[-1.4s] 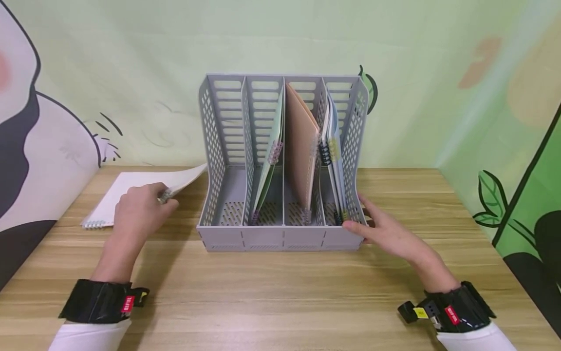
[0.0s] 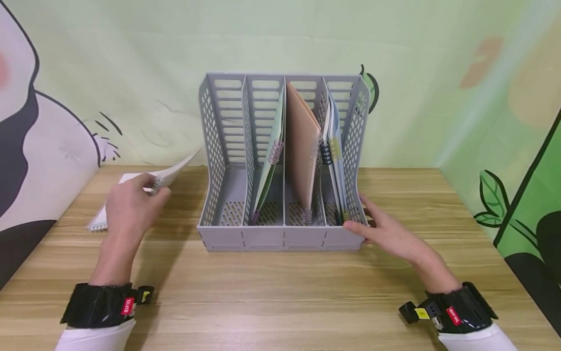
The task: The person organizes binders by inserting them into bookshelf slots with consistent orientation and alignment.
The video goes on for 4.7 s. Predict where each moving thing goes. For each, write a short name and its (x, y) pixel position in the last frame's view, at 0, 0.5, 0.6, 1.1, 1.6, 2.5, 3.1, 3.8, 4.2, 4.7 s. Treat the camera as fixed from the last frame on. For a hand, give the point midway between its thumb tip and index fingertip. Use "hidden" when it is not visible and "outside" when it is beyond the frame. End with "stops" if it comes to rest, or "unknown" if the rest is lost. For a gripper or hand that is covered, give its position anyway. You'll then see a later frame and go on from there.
translucent white ring binder: (153, 180) (162, 173) (163, 171) (163, 166) (164, 162) (162, 160) (150, 159) (142, 160) (137, 160) (134, 162)
left hand: (167, 185) (165, 178) (164, 177) (162, 175) (159, 172) (152, 163) (135, 159) (120, 156) (114, 158) (110, 161)

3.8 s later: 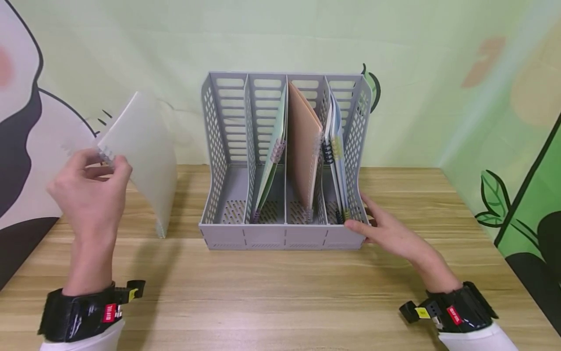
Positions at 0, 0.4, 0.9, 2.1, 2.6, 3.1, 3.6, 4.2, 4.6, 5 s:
left hand: (123, 154) (116, 156) (113, 159) (128, 164) (130, 164) (130, 164) (128, 163) stops

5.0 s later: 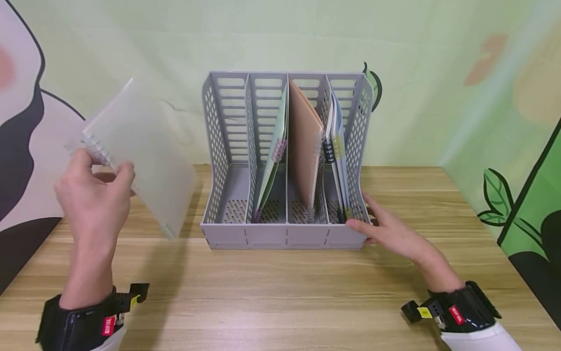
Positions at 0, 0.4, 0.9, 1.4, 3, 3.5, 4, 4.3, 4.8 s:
translucent white ring binder: (143, 156) (142, 152) (140, 148) (139, 146) hidden (121, 141) (141, 140) (154, 139) (172, 132)

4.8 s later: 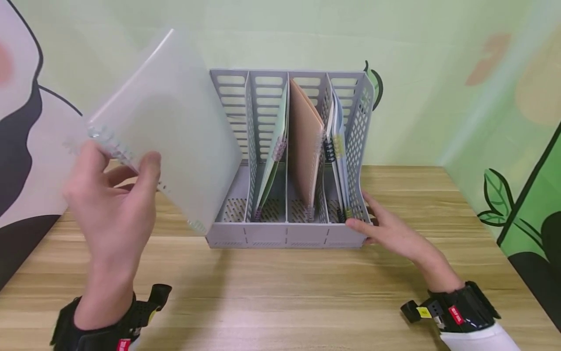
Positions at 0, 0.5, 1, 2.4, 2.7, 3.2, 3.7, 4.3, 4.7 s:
translucent white ring binder: (172, 131) (187, 128) (194, 125) (219, 138) (224, 142) (226, 143) (227, 147) (231, 152) (232, 153)
left hand: (151, 140) (167, 136) (175, 135) (208, 145) (211, 148) (213, 153) (217, 151) (224, 159) (227, 158)

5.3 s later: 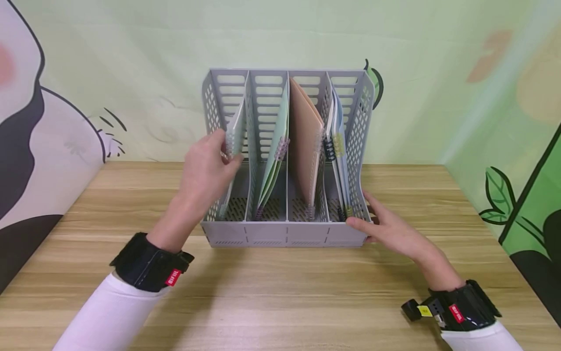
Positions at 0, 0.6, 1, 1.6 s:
left hand: (235, 156) (243, 163) (243, 168) (235, 172)

